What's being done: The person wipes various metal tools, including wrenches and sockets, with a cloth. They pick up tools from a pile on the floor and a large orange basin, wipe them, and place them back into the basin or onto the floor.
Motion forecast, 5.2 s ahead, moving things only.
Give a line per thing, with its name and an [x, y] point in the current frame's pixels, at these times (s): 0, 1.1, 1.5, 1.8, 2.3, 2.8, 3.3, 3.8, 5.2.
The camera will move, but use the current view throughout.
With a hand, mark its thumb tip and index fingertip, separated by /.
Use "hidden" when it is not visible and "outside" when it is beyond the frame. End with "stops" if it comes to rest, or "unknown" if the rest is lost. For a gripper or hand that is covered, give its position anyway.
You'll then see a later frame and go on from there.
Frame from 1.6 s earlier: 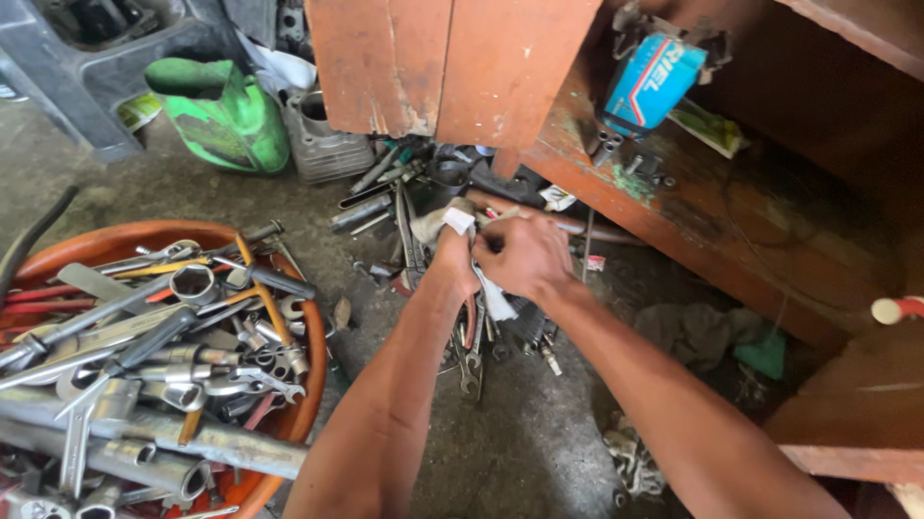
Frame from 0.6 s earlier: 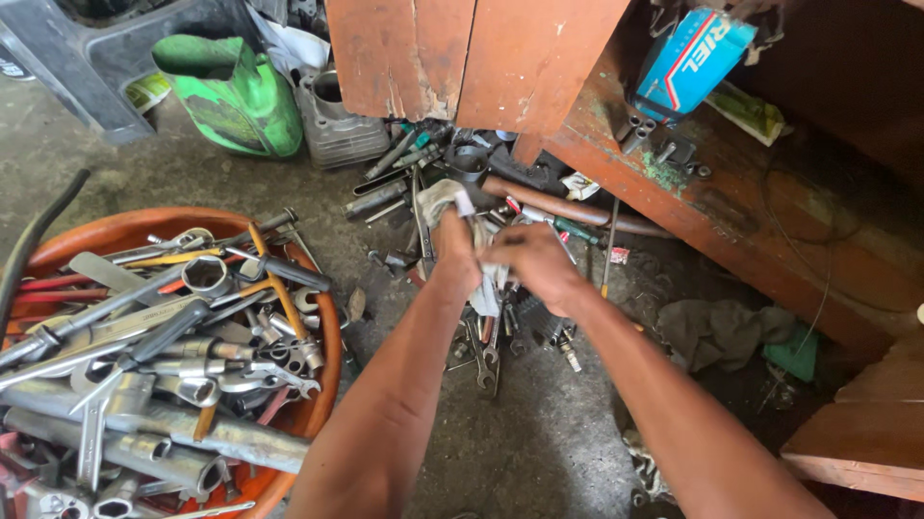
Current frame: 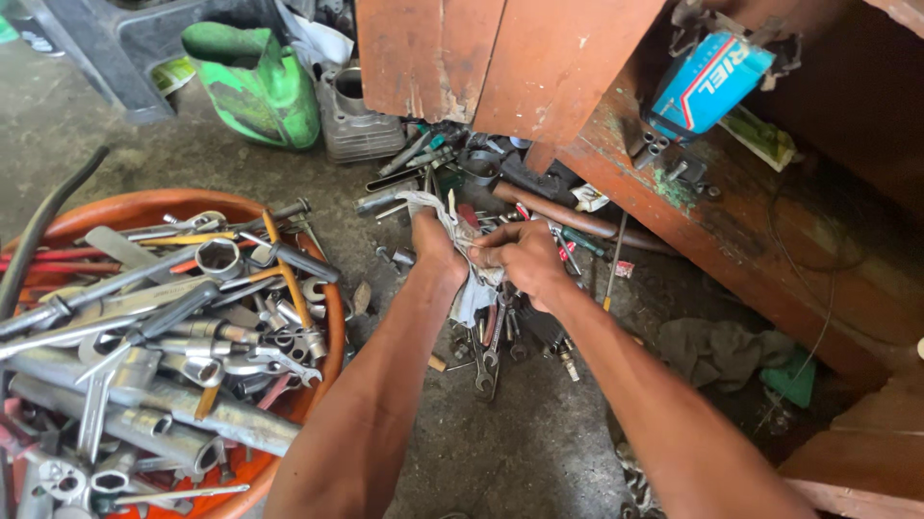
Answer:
dirty white cloth: [462, 252] [435, 227] [416, 232] [467, 248] [485, 260] [474, 208] [484, 242] [484, 255] [497, 258]
small metal wrench: [465, 248] [489, 227] [463, 243] [468, 261] [510, 213] hidden hidden hidden hidden
left hand: [435, 206]/[454, 205] [391, 208]/[425, 201] [368, 219]/[392, 208] [454, 222]/[471, 214] [483, 228]/[494, 225] [481, 217]/[483, 187] [473, 224]/[491, 226] [486, 227]/[493, 220] [448, 208]/[479, 199]
right hand: [475, 256]/[477, 249] [488, 229]/[494, 232] [455, 249]/[458, 237] [472, 244]/[472, 237] [496, 233]/[520, 227] [504, 226]/[498, 200] [497, 231]/[509, 217] [490, 223]/[507, 217] [509, 240]/[519, 238]

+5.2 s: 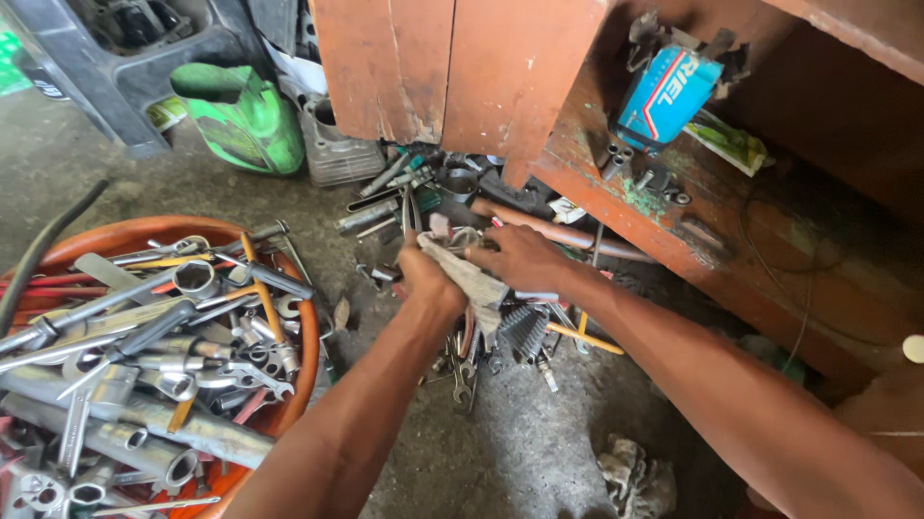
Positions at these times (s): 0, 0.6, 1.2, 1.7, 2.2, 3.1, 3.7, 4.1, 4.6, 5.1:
dirty white cloth: [466, 274] [448, 262] [449, 280] [406, 315] [428, 296] [338, 255] [363, 270] [431, 270] [430, 263] [448, 257]
small metal wrench: hidden hidden [487, 247] [455, 223] hidden hidden hidden hidden hidden hidden
dark curved hook spanner: hidden hidden hidden hidden hidden hidden [462, 304] [521, 240] [497, 214] hidden
left hand: [417, 227]/[446, 218] [434, 210]/[445, 222] [410, 228]/[422, 237] [381, 274]/[407, 267] [409, 254]/[429, 248] [312, 227]/[328, 217] [332, 244]/[348, 243] [401, 252]/[414, 255] [437, 242]/[450, 247] [452, 232]/[465, 229]
right hand: [470, 256]/[484, 254] [477, 263]/[483, 255] [458, 278]/[462, 266] [467, 235]/[467, 224] [435, 253]/[439, 239] [434, 324]/[460, 306] [459, 298]/[465, 307] [530, 247]/[523, 248] [509, 236]/[509, 246] [459, 267]/[474, 269]

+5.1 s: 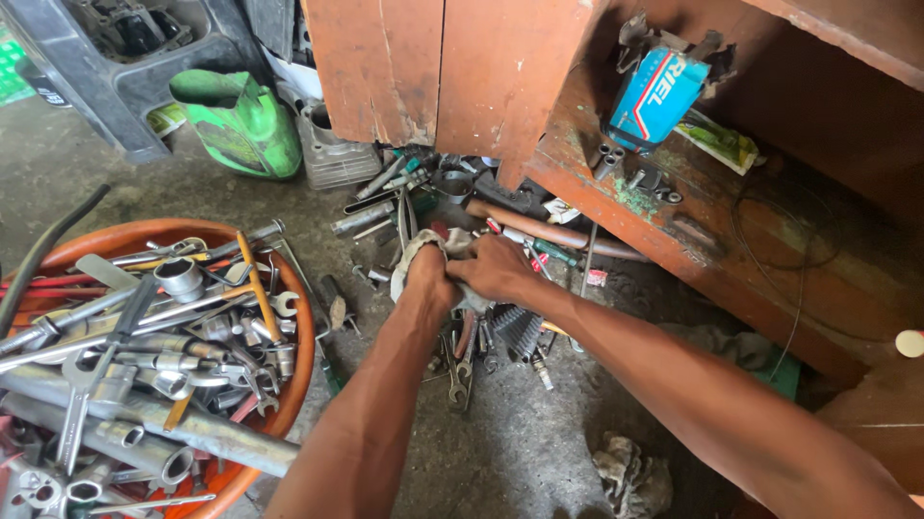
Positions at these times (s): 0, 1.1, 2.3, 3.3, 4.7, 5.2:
dirty white cloth: [440, 259] [437, 259] [429, 297] [378, 291] [456, 299] [457, 303]
dark curved hook spanner: hidden [477, 255] [477, 285] [471, 223] hidden hidden
left hand: [445, 235]/[458, 232] [439, 229]/[448, 232] [436, 266]/[431, 266] [373, 252]/[388, 250] [462, 270]/[469, 265] [460, 268]/[469, 278]
right hand: [449, 269]/[465, 271] [496, 298]/[515, 277] [498, 304]/[511, 285] [498, 243]/[505, 237] [479, 314]/[462, 231] [493, 304]/[468, 235]

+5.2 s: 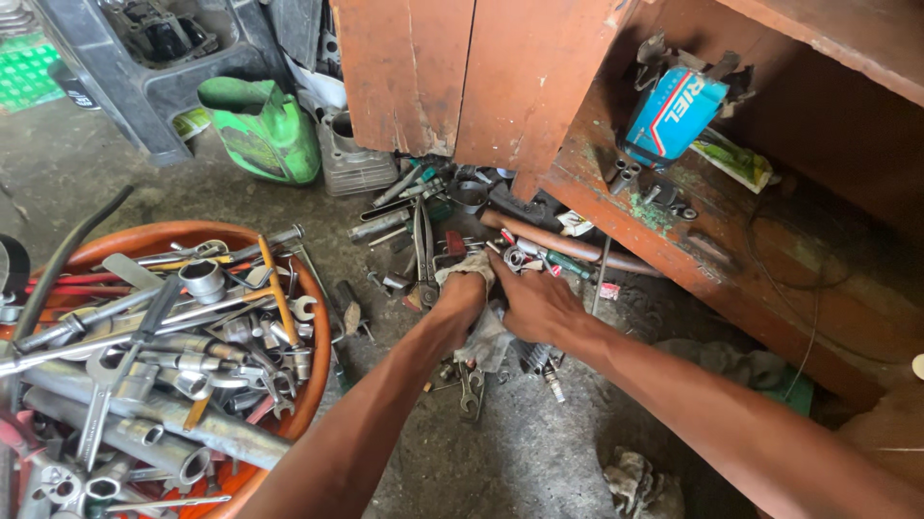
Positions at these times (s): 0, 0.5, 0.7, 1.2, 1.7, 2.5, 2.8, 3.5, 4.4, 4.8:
dirty white cloth: [479, 310] [430, 292] [415, 312] [389, 293] [321, 240] [306, 267] [326, 270] [405, 269] [421, 280] [437, 267]
dark curved hook spanner: hidden [486, 272] [405, 244] [193, 354] stops
gray-handled screwdriver: [346, 298] [346, 298] [346, 298] hidden hidden hidden [391, 294] hidden hidden hidden
small brown scrap: [352, 317] [352, 317] [352, 317] hidden hidden hidden [399, 308] [520, 320] stops
left hand: [483, 275]/[491, 286] [414, 257]/[434, 268] [396, 269]/[422, 271] [366, 247]/[394, 252] [281, 206]/[315, 197] [278, 226]/[309, 223] [306, 223]/[329, 225] [385, 225]/[413, 230] [444, 252]/[453, 262] [420, 254]/[432, 262]
right hand: [516, 313]/[492, 244] [504, 286]/[491, 241] [408, 269]/[402, 244] [408, 262]/[405, 252] [430, 303]/[424, 297] [360, 326]/[365, 315] [410, 312]/[419, 298] [551, 297]/[560, 282] [470, 287]/[481, 282] [454, 299]/[468, 296]

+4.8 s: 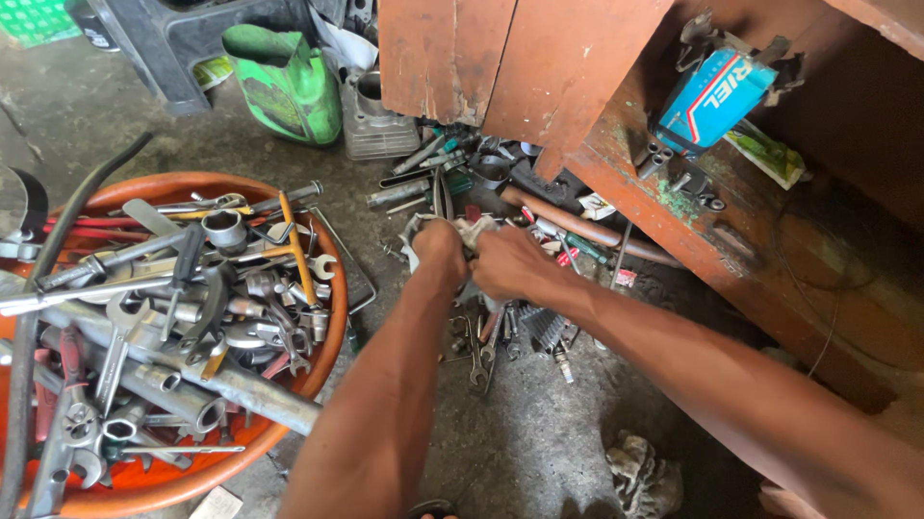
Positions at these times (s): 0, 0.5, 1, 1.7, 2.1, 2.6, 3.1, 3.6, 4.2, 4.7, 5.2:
dirty white cloth: [455, 238] [415, 248] [495, 222] [489, 258] [486, 283] [483, 282] [479, 287] [464, 281] [464, 318] [461, 272] [374, 199]
gray-handled screwdriver: hidden hidden hidden hidden hidden [518, 248] [518, 237] [508, 246] [346, 279] [316, 352] [328, 356]
long L-shaped metal rod: [349, 261] [349, 261] [349, 261] [349, 261] [349, 261] [349, 261] [349, 261] [349, 261] [349, 261] [349, 261] [353, 284]
left hand: [439, 223]/[450, 232] [395, 214]/[415, 215] [467, 214]/[478, 216] [486, 204]/[511, 225] [497, 254]/[502, 262] [489, 243]/[498, 232] [476, 251]/[493, 239] [461, 250]/[453, 231] [447, 252]/[466, 249] [426, 254]/[446, 252] [343, 193]/[360, 180]
right hand: [477, 268]/[490, 266] [512, 265]/[513, 282] [506, 262]/[503, 271] [508, 249]/[514, 253] [518, 237]/[519, 196] [534, 233]/[544, 255] [533, 243]/[533, 225] [534, 249]/[531, 225] [376, 274]/[378, 251] [337, 324]/[317, 311] [455, 258]/[451, 255]

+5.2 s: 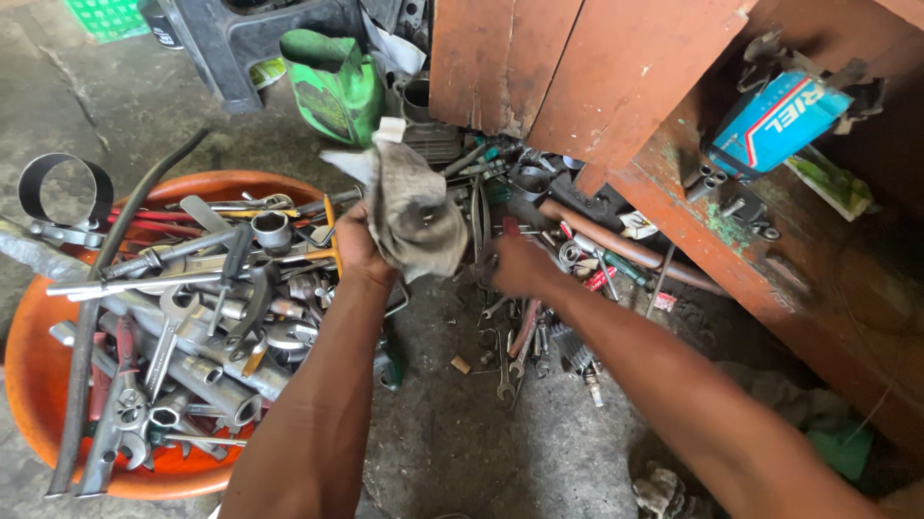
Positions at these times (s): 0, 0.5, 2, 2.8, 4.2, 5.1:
dirty white cloth: [409, 206] [363, 198] [577, 307] [557, 346] [473, 217] [502, 252]
long L-shaped metal rod: [382, 285] [382, 307] hidden [593, 227] [557, 280] [264, 252]
left hand: [378, 198]/[396, 186] [327, 183]/[356, 170] [592, 285]/[606, 280] [586, 305]/[602, 301] [506, 218]/[500, 203] [474, 243]/[502, 237]
right hand: [486, 271]/[482, 267] [402, 311]/[400, 300] [607, 237]/[601, 250] [579, 254]/[566, 265] [577, 280]/[603, 289] [377, 269]/[381, 245]

